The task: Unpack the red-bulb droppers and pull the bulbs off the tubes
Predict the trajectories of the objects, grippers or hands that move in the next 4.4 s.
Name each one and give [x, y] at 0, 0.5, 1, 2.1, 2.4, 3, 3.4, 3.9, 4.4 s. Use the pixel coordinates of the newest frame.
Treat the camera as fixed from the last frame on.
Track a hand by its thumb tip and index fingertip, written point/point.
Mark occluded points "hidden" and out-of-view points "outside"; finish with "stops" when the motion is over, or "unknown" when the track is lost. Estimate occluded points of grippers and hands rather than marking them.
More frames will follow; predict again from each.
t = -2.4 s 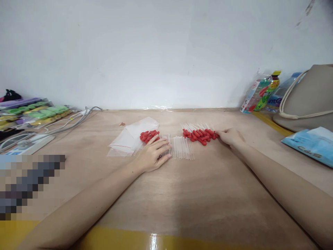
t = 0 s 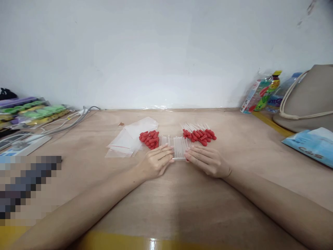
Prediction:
clear dropper with red bulb: [180, 159] [206, 129] [210, 132] hidden hidden hidden hidden hidden hidden
clear dropper with red bulb: hidden hidden hidden hidden [211, 130] [208, 127] [178, 150] [178, 154] [179, 157]
left hand: [171, 160]/[175, 158] [160, 143]/[167, 135] [168, 149]/[171, 145] [174, 158]/[175, 146] [174, 160]/[176, 146] [173, 155]/[175, 139] [173, 152]/[175, 148] [174, 154]/[177, 154] [174, 157]/[177, 157]
right hand: [195, 161]/[186, 158] [208, 133]/[204, 128] [210, 135]/[208, 133] [200, 147]/[201, 145] [210, 130]/[210, 129] [210, 129]/[209, 129] [183, 151]/[183, 149] [181, 155]/[179, 153] [185, 159]/[180, 157]

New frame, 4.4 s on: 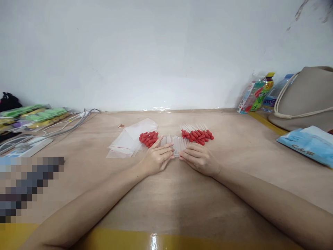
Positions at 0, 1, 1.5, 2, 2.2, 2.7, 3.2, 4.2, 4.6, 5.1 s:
clear dropper with red bulb: [177, 156] [209, 130] [209, 136] hidden hidden hidden hidden hidden hidden hidden
clear dropper with red bulb: hidden hidden hidden hidden [206, 132] [206, 130] [190, 137] [180, 153] [181, 156] [180, 152]
left hand: [173, 157]/[175, 157] [169, 140]/[172, 141] [178, 157]/[177, 144] [177, 158]/[178, 147] [177, 158]/[178, 147] [177, 157]/[178, 147] [172, 147]/[176, 134] [176, 152]/[179, 151] [176, 154]/[180, 153] [171, 152]/[175, 150]
right hand: [183, 158]/[179, 156] [208, 132]/[208, 129] [207, 139]/[206, 137] [198, 144]/[201, 142] [205, 133]/[206, 134] [203, 130]/[203, 132] [200, 136]/[198, 136] [184, 154]/[179, 153] [187, 157]/[180, 155] [195, 154]/[186, 152]

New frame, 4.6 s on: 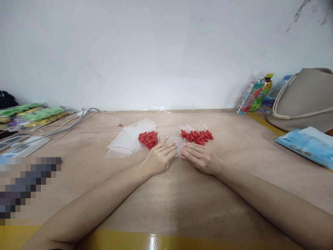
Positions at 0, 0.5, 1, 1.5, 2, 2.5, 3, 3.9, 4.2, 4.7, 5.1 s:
clear dropper with red bulb: [180, 156] [179, 152] [209, 128] [207, 130] [209, 137] hidden hidden hidden hidden hidden hidden
clear dropper with red bulb: hidden hidden hidden hidden hidden hidden [206, 132] [178, 147] [178, 150] [179, 153] [179, 154]
left hand: [175, 154]/[180, 153] [170, 152]/[174, 150] [159, 142]/[164, 137] [172, 150]/[170, 146] [173, 152]/[171, 145] [172, 151]/[171, 145] [172, 151]/[171, 146] [170, 147]/[174, 146] [173, 150]/[177, 148] [175, 154]/[177, 152] [175, 156]/[178, 153]
right hand: [187, 157]/[179, 155] [195, 155]/[185, 152] [210, 131]/[207, 127] [210, 133]/[210, 131] [209, 140]/[207, 140] [206, 136]/[204, 135] [206, 134]/[207, 134] [187, 150]/[183, 144] [181, 151]/[176, 146] [184, 154]/[178, 153] [189, 155]/[181, 153]

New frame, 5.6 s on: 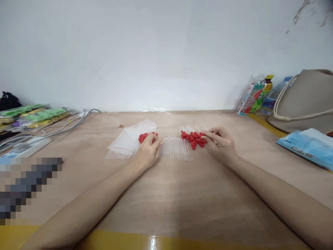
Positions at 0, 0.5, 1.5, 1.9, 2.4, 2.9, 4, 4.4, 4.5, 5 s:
clear dropper with red bulb: hidden hidden hidden [200, 129] [202, 121] [181, 152] [180, 159] [200, 133] [210, 126] [209, 133]
left hand: [160, 144]/[164, 138] [158, 145]/[162, 145] [167, 149]/[166, 146] [167, 149]/[166, 147] [167, 149]/[168, 143] [176, 155]/[178, 149] [173, 159]/[177, 158] [163, 147]/[168, 142] [161, 145]/[168, 139] [170, 153]/[171, 145]
right hand: [205, 137]/[202, 133] [213, 134]/[211, 132] [207, 132]/[206, 134] [200, 131]/[204, 134] [203, 121]/[202, 124] [186, 154]/[182, 150] [189, 160]/[184, 157] [205, 136]/[202, 131] [211, 131]/[207, 126] [206, 135]/[207, 136]

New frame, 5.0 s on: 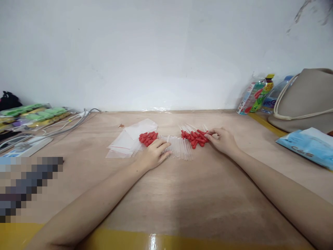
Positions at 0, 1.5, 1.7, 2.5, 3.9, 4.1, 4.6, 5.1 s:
clear dropper with red bulb: hidden [222, 131] [222, 131] [222, 131] [225, 128] [224, 129] [187, 144] [179, 155]
left hand: [170, 152]/[172, 145] [171, 149]/[175, 144] [173, 151]/[176, 149] [173, 157]/[177, 155] [185, 155]/[185, 148] [179, 157]/[178, 153] [171, 151]/[173, 138] [176, 155]/[178, 154]
right hand: [206, 134]/[207, 136] [187, 151]/[187, 150] [183, 154]/[182, 146] [187, 157]/[183, 154] [225, 128]/[226, 126] [226, 130]/[226, 131] [195, 145]/[194, 145] [183, 156]/[181, 153]

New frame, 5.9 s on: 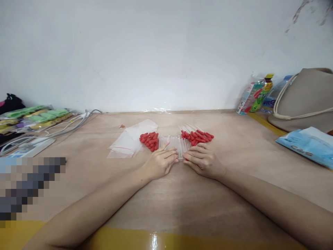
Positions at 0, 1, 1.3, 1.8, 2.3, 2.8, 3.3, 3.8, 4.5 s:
clear dropper with red bulb: [181, 160] [213, 128] [216, 131] [215, 132] hidden hidden hidden hidden hidden
clear dropper with red bulb: hidden hidden hidden hidden hidden [206, 133] [205, 133] [195, 126] [179, 152]
left hand: [177, 160]/[179, 159] [157, 143]/[161, 138] [158, 142]/[162, 138] [169, 156]/[170, 147] [173, 158]/[177, 149] [169, 157]/[174, 148] [174, 155]/[177, 148] [173, 152]/[176, 139] [177, 153]/[179, 151]
right hand: [187, 161]/[182, 158] [211, 131]/[210, 126] [213, 130]/[217, 131] [212, 129]/[212, 131] [206, 135]/[209, 137] [208, 133]/[209, 137] [205, 134]/[208, 137] [201, 132]/[201, 134] [181, 154]/[179, 148]

